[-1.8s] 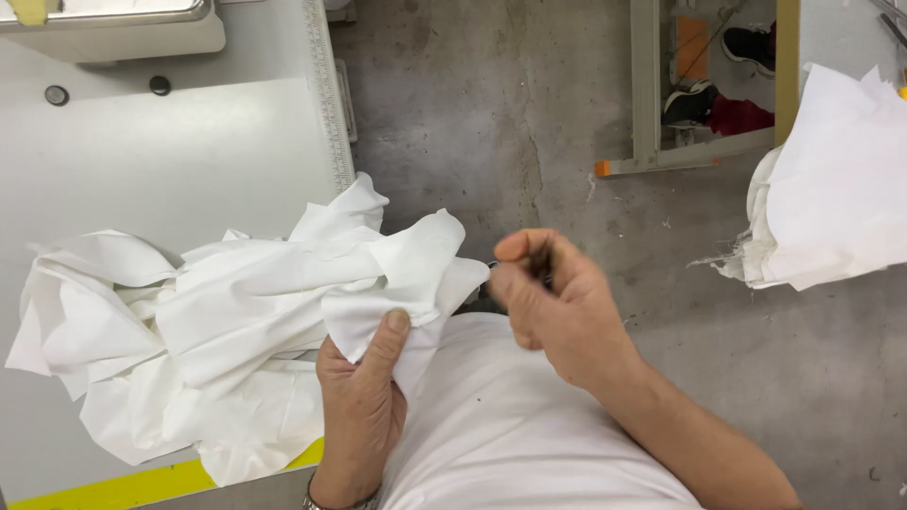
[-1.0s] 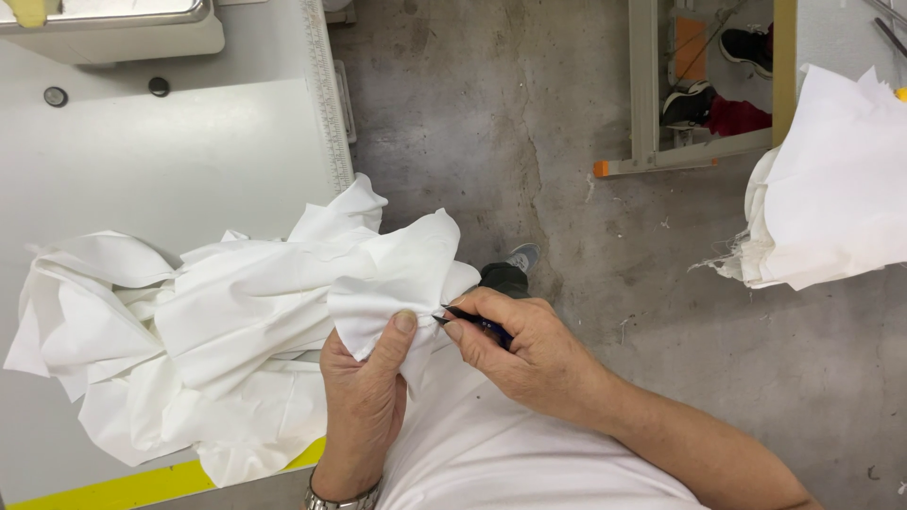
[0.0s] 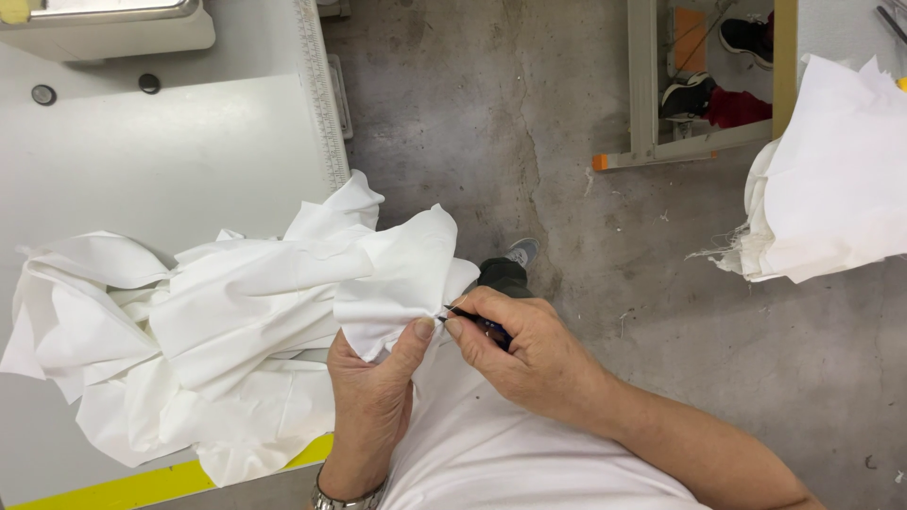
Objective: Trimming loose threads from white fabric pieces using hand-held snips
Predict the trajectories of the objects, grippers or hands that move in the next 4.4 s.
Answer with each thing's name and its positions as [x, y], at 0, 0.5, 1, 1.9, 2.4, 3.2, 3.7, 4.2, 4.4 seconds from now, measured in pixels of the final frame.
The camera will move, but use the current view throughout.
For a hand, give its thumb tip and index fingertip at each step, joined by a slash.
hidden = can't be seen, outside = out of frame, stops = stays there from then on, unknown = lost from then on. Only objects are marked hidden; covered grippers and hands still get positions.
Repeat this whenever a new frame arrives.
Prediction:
black thread snips: [480, 324] [484, 327] [486, 326] [503, 345] [607, 281] [556, 287] [458, 370] [520, 322] [454, 346]
white fabric piece: [404, 278] [407, 281] [411, 282] [409, 294] [391, 293] [366, 291] [388, 285] [355, 294] [369, 306]
left hand: [428, 325]/[408, 296] [430, 325]/[414, 302] [438, 332]/[422, 305] [403, 328]/[419, 325] [343, 319]/[343, 286] [356, 311]/[368, 295] [387, 335]/[384, 370] [332, 300]/[348, 260] [374, 311]/[352, 268]
right hand: [451, 327]/[452, 335] [452, 330]/[453, 338] [455, 328]/[464, 342] [490, 327]/[470, 321] [574, 259]/[570, 275] [505, 284]/[500, 286] [426, 341]/[420, 340] [475, 325]/[458, 313] [436, 466]/[415, 281]

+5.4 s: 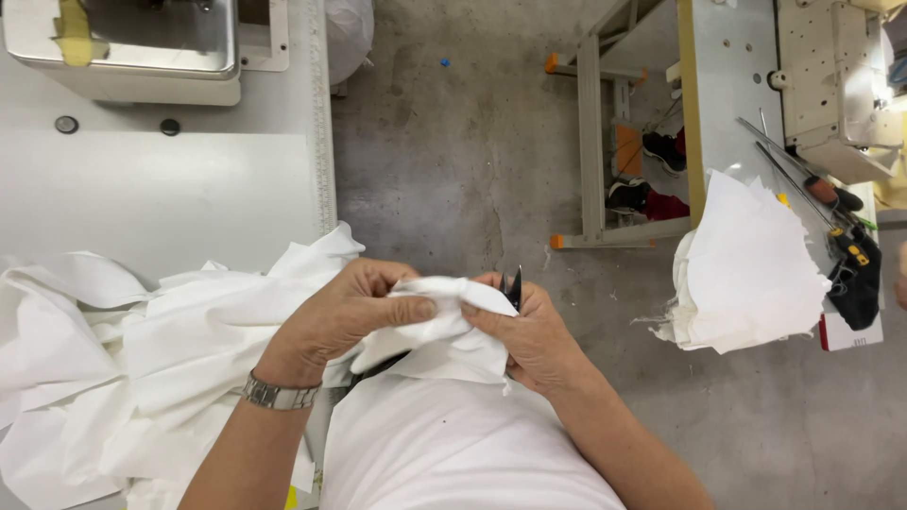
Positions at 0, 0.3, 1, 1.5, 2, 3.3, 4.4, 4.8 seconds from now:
black thread snips: [512, 290] [489, 290] [496, 301] [502, 305] [510, 318] [508, 315] [505, 321] [513, 296]
white fabric piece: [444, 329] [436, 327] [437, 317] [436, 294] [442, 307] [432, 308] [428, 309] [437, 306]
left hand: [430, 304]/[427, 297] [425, 274]/[409, 298] [440, 261]/[428, 285] [426, 316]/[435, 304] [399, 313]/[406, 323] [365, 308]/[370, 310] [335, 302]/[344, 296] [290, 274]/[284, 280]
right hand: [450, 302]/[458, 297] [462, 323]/[463, 324] [448, 326]/[451, 319] [452, 315]/[501, 331] [459, 329]/[468, 342] [466, 333]/[478, 347] [466, 343]/[471, 341] [472, 310]/[469, 313]

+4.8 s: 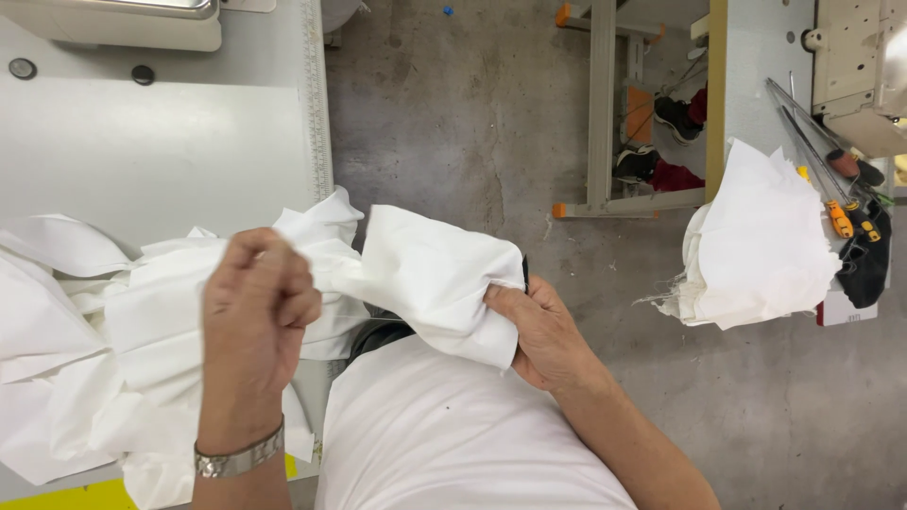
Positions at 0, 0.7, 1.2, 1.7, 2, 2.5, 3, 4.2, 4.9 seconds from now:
black thread snips: [524, 272] [534, 276] [525, 280] [534, 280] [534, 290] [535, 281] [530, 289] [532, 287] [522, 291]
white fabric piece: [442, 280] [448, 312] [446, 313] [452, 280] [452, 284] [452, 293] [448, 287] [452, 300] [451, 297]
left hand: [282, 246]/[276, 252] [429, 270]/[433, 295] [425, 256]/[423, 294] [438, 303]/[443, 293] [440, 302]/[444, 301] [428, 305]/[439, 299] [437, 307]/[441, 311] [413, 282]/[418, 298] [415, 290]/[420, 301]
right hand: [481, 286]/[477, 289] [488, 269]/[480, 293] [455, 302]/[454, 287] [462, 310]/[465, 300] [461, 312]/[491, 327] [470, 314]/[465, 301] [458, 315]/[510, 326] [464, 302]/[466, 292] [458, 296]/[461, 295]

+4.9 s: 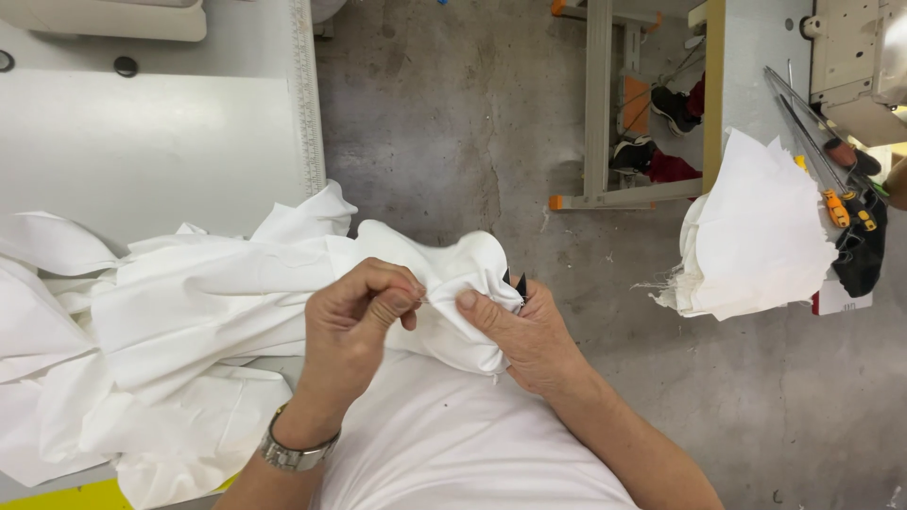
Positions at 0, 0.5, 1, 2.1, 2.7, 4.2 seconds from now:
black thread snips: [519, 288] [526, 279] [559, 261] [542, 294] [549, 332] [547, 265]
white fabric piece: [446, 295] [441, 279] [405, 301] [386, 308] [379, 301] [459, 316]
left hand: [410, 288]/[415, 299] [409, 293]/[404, 284] [398, 336]/[402, 293] [340, 319]/[368, 276] [375, 307]/[381, 288] [438, 270]/[435, 271]
right hand: [453, 293]/[457, 291] [472, 267]/[465, 274] [502, 252]/[491, 231] [497, 275]/[489, 286] [506, 308]/[501, 311] [501, 286]/[483, 274]

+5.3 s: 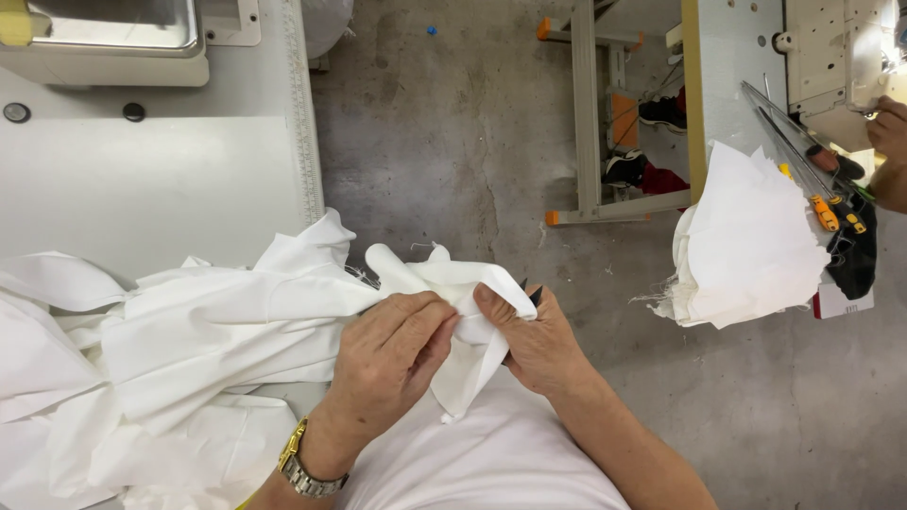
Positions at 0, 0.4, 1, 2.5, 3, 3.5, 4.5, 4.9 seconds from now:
black thread snips: [533, 295] [541, 282] [535, 302] [519, 358] [539, 348] [534, 288] [526, 304] [529, 306]
white fabric piece: [462, 319] [462, 322] [459, 321] [402, 335] [397, 326] [422, 320] [451, 312] [454, 320]
left hand: [452, 320]/[448, 309] [381, 294]/[393, 306] [434, 333]/[446, 333] [410, 318]/[416, 295] [373, 306]/[369, 300] [476, 416]/[471, 322] [427, 286]/[404, 267] [437, 331]/[444, 328]
right hand: [482, 285]/[512, 330] [497, 284]/[475, 286] [479, 317]/[506, 346] [472, 356]/[506, 369] [475, 354]/[503, 371] [490, 297]/[483, 293] [477, 320]/[475, 311] [474, 317]/[457, 313]

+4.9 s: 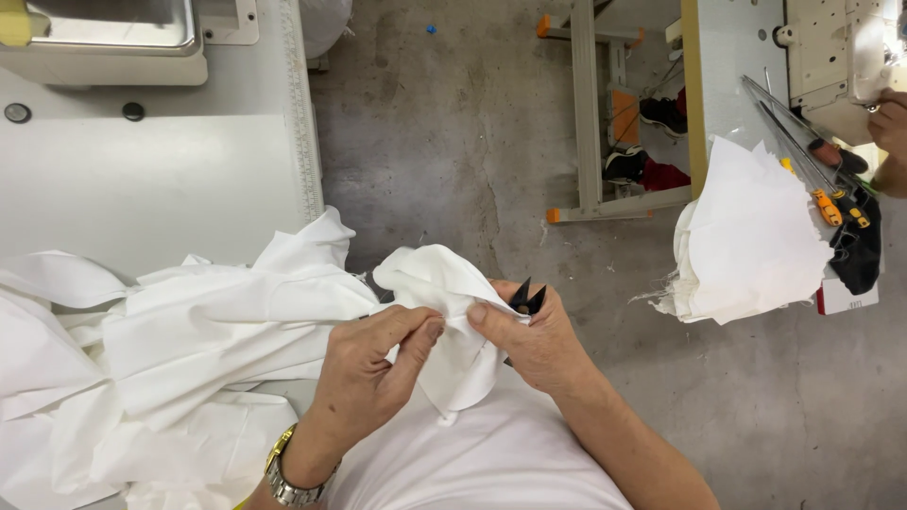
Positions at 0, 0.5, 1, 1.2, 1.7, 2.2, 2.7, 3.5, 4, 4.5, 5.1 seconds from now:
black thread snips: [526, 300] [518, 305] [577, 287] [554, 287] [541, 293] [534, 298] [540, 300] [531, 290] [511, 312] [487, 327] [484, 326]
white fabric piece: [451, 315] [455, 322] [470, 307] [467, 317] [466, 324] [468, 327] [467, 339] [451, 333] [433, 302] [428, 307] [429, 311]
left hand: [433, 326]/[441, 322] [426, 312]/[426, 326] [373, 329]/[367, 339] [425, 333]/[419, 310] [426, 321]/[426, 332] [450, 330]/[447, 319] [450, 317]/[436, 316] [414, 330]/[424, 337] [410, 310]/[389, 352] [410, 309]/[380, 351] [411, 309]/[396, 350]
right hand: [471, 311]/[454, 308] [467, 310]/[476, 332] [531, 277]/[516, 261] [510, 284]/[493, 268] [495, 292]/[482, 279] [489, 294]/[477, 281] [486, 288]/[487, 308] [491, 270]/[480, 288] [501, 334]/[493, 304] [459, 337]/[453, 316] [458, 332]/[455, 334]

